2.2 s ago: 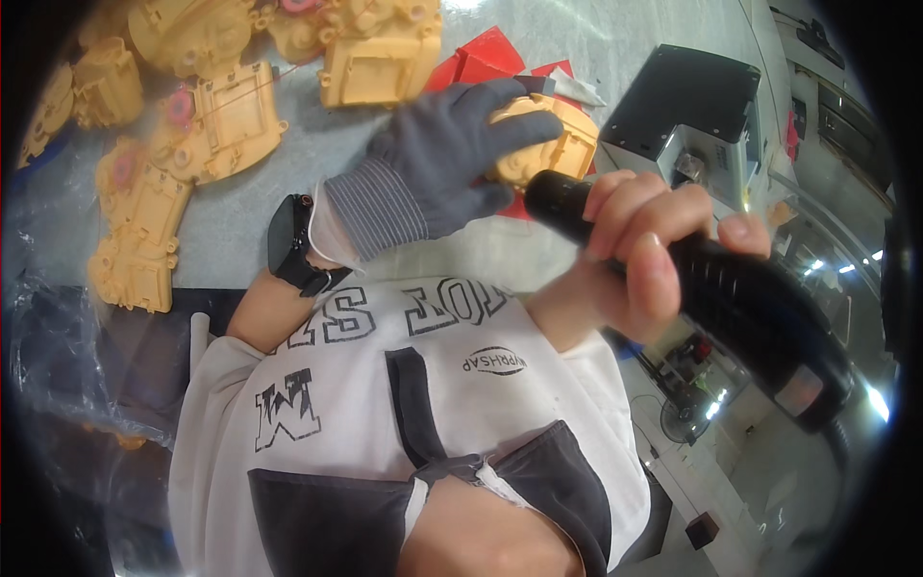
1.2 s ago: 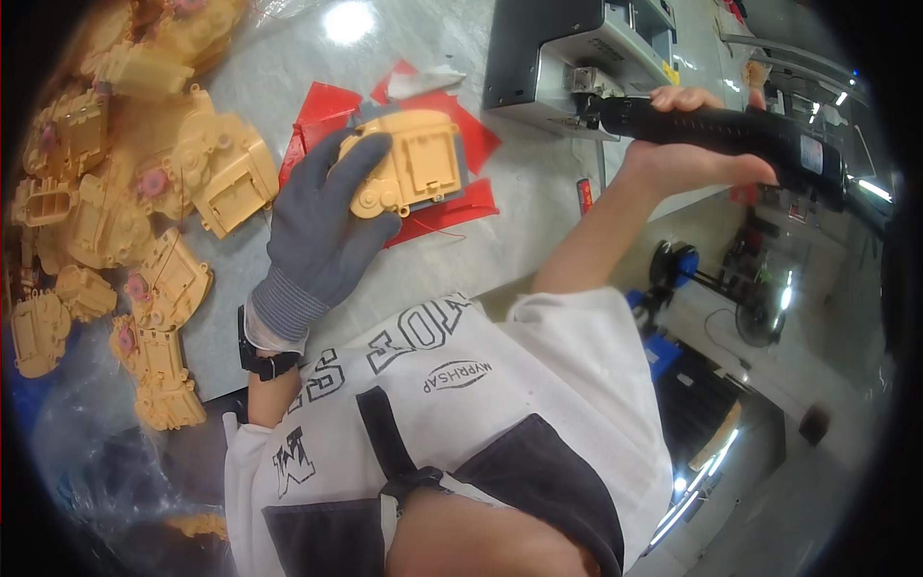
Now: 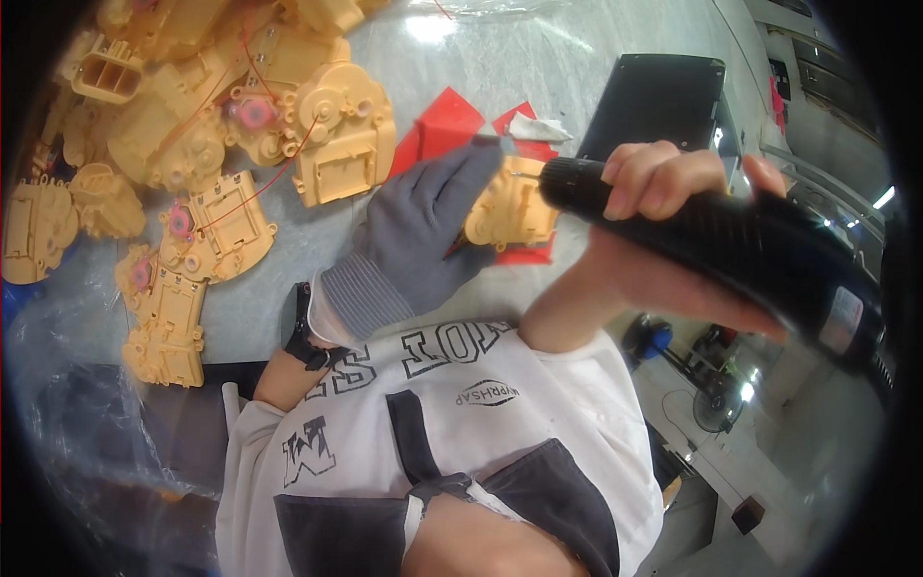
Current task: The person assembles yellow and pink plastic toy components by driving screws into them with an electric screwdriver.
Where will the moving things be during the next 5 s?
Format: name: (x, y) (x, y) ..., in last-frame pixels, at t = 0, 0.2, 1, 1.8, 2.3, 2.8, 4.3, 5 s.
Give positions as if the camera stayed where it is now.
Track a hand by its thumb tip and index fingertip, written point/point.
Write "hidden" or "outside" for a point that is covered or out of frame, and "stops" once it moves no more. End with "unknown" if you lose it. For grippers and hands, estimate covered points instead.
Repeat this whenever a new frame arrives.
black electric screwdriver: (717, 238) (710, 228) (680, 228) (686, 229) (739, 342) (711, 301) (695, 321) (727, 297)
yellow plastic toy gearbox: (511, 205) (507, 204) (505, 205) (507, 206) (562, 278) hidden hidden hidden
yellow plastic toy gearbox: (343, 133) (343, 133) (343, 133) (343, 133) (343, 133) (343, 133) (497, 197) (508, 202)
left hand: (479, 244)/(494, 145) (476, 249)/(492, 147) (472, 248)/(488, 142) (480, 244)/(496, 143) (499, 265)/(551, 219) (124, 526)/(167, 544) (500, 206)/(442, 117) (454, 183)/(451, 125)
right hand: (778, 339)/(765, 145) (777, 340)/(759, 142) (768, 354)/(755, 144) (750, 361)/(717, 145) (760, 437)/(811, 351) (747, 367)/(761, 277) (728, 382)/(740, 295) (745, 377)/(762, 259)

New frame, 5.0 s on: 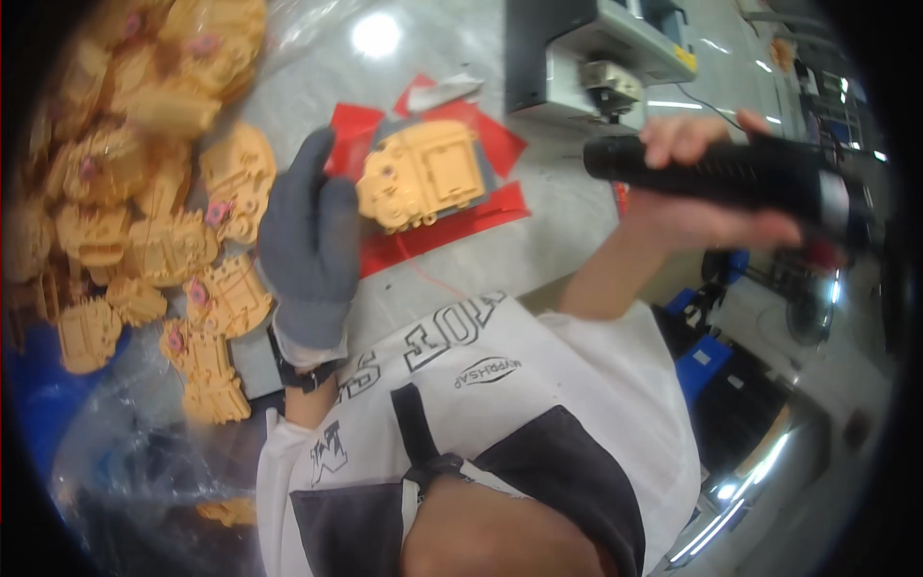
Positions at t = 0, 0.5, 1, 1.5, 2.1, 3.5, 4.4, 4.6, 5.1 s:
black electric screwdriver: (724, 175) (747, 131) (661, 243) (644, 232) (630, 175) (518, 258) (716, 177) (746, 138) (730, 89)
yellow plastic toy gearbox: (421, 176) (426, 178) (424, 171) (431, 176) (424, 173) (423, 168) (442, 172) (414, 174) (417, 181)
left hand: (345, 186)/(325, 140) (415, 229)/(394, 139) (411, 227)/(387, 135) (416, 230)/(393, 140) (410, 230)/(385, 136) (414, 236)/(411, 160) (430, 242)/(393, 156) (402, 223)/(371, 152) (396, 233)/(378, 149)
right hand: (790, 278)/(747, 106) (812, 211)/(753, 76) (742, 372)/(679, 128) (711, 366)/(610, 119) (712, 335)/(585, 102) (619, 408)/(492, 210) (779, 219)/(741, 101) (805, 220)/(766, 100) (793, 150)/(725, 43)

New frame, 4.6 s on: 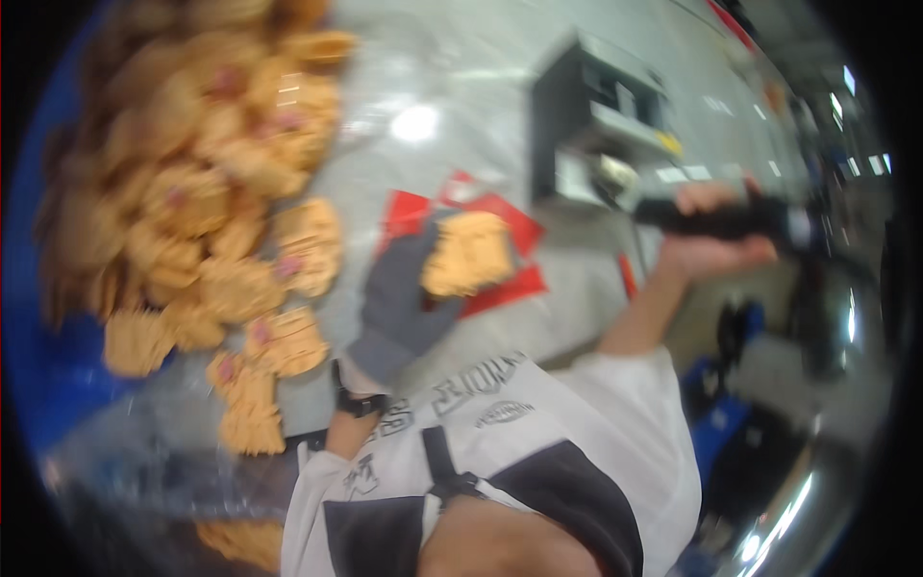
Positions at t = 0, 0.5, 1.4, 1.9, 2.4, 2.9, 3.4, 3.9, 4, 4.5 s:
black electric screwdriver: (724, 219) (707, 182) (587, 198) (549, 174) (675, 260) (692, 277) (684, 287) (692, 293) (695, 294) (727, 276)
yellow plastic toy gearbox: (307, 248) (307, 248) (307, 248) (307, 248) (307, 248) (307, 248) (341, 228) (469, 243) (470, 248) (480, 257)
left hand: (456, 293)/(440, 233) (450, 300)/(446, 231) (457, 301)/(439, 220) (456, 299)/(445, 218) (472, 278)/(446, 229) (267, 463)/(265, 433) (348, 254)/(319, 209) (466, 259)/(443, 235) (457, 260)/(438, 241) (447, 233)/(457, 208)
right hand: (773, 274)/(743, 183) (751, 220)/(706, 143) (675, 286)/(540, 123) (647, 272)/(491, 137) (732, 311)/(694, 192) (751, 328)/(723, 229) (739, 330)/(708, 239) (747, 338)/(719, 253) (748, 337)/(720, 254) (770, 346)/(756, 237)

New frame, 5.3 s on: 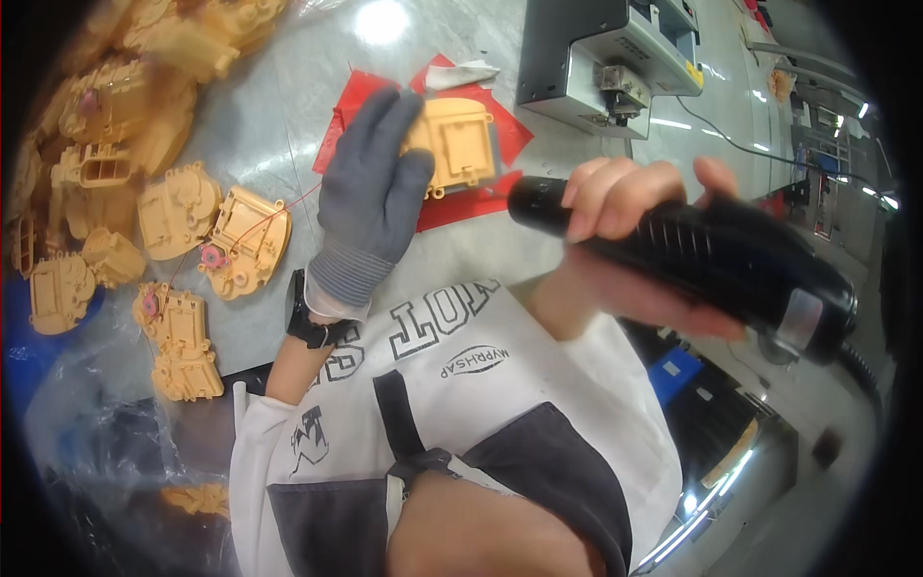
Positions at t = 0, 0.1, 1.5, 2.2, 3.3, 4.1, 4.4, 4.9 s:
black electric screwdriver: (685, 252) (678, 251) (743, 134) (584, 268) (741, 129) (605, 36) (561, 31) (606, 26)
yellow plastic toy gearbox: (447, 146) (444, 145) (435, 151) (429, 153) (436, 151) (421, 150) (423, 151) (430, 140)
left hand: (421, 154)/(408, 101) (421, 155)/(408, 103) (372, 156)/(360, 90) (382, 155)/(374, 97) (369, 158)/(380, 111) (385, 146)/(389, 104) (383, 150)/(385, 109) (428, 151)/(384, 98)
right hand: (734, 357)/(729, 146) (727, 358)/(721, 146) (792, 197)/(747, 95) (666, 416)/(621, 154) (793, 191)/(757, 91) (725, 197)/outside (706, 194)/outside (725, 85)/outside

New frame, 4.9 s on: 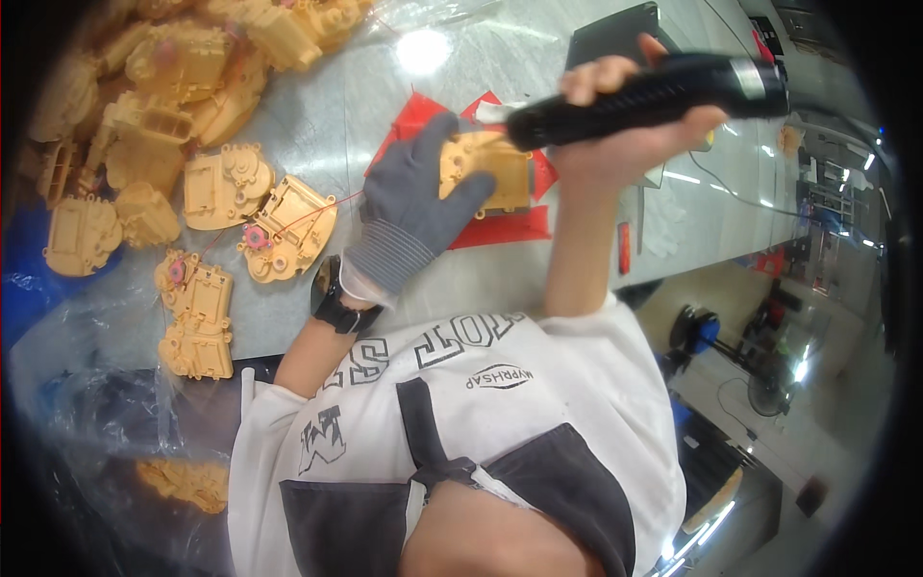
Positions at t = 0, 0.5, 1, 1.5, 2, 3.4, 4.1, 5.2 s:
black electric screwdriver: (649, 101) (713, 227) (703, 228) (698, 244) (728, 259) (744, 203) (674, 269) (759, 255)
yellow plastic toy gearbox: (485, 173) (122, 529) hidden hidden hidden hidden hidden hidden
yellow plastic toy gearbox: (288, 229) (288, 229) (304, 200) (489, 192) (505, 181) (498, 183) stops
left hand: (480, 182)/(447, 127) (359, 328)/(365, 197) (313, 242)/(294, 184) (476, 188)/(473, 139) (494, 149)/(487, 109) (469, 187)/(466, 138) (467, 183)/(464, 138) (459, 187)/(464, 139)
right hand: (734, 157)/(642, 49) (761, 263)/(738, 194) (754, 260)/(723, 191) (749, 280)/(721, 210) (766, 318)/(756, 229) (778, 270)/(750, 167) (709, 369)/(695, 188) (790, 339)/(791, 211)

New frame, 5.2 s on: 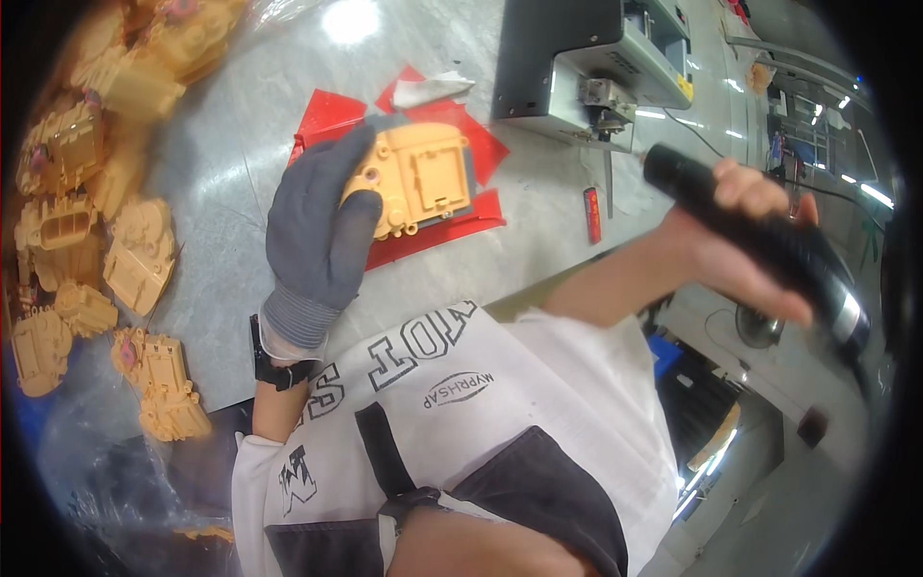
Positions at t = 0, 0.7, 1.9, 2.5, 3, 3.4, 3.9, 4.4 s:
black electric screwdriver: (760, 241) (595, 347) (640, 304) (713, 238) (637, 149) (577, 102) (577, 90) (730, 274)
yellow plastic toy gearbox: (410, 179) (402, 179) (398, 180) (409, 177) (400, 182) (403, 181) (404, 175) (361, 234)
left hand: (370, 194)/(367, 132) (354, 182)/(355, 132) (364, 187)/(335, 128) (352, 180)/(346, 130) (354, 185)/(352, 136) (363, 186)/(356, 144) (367, 185)/(363, 136) (297, 252)/(283, 159)
right hand: (792, 344)/(800, 189) (667, 475)/(699, 263) (711, 412)/(720, 241) (766, 343)/(757, 163) (762, 337)/outside (759, 316)/outside (756, 276)/outside (776, 358)/(775, 237)

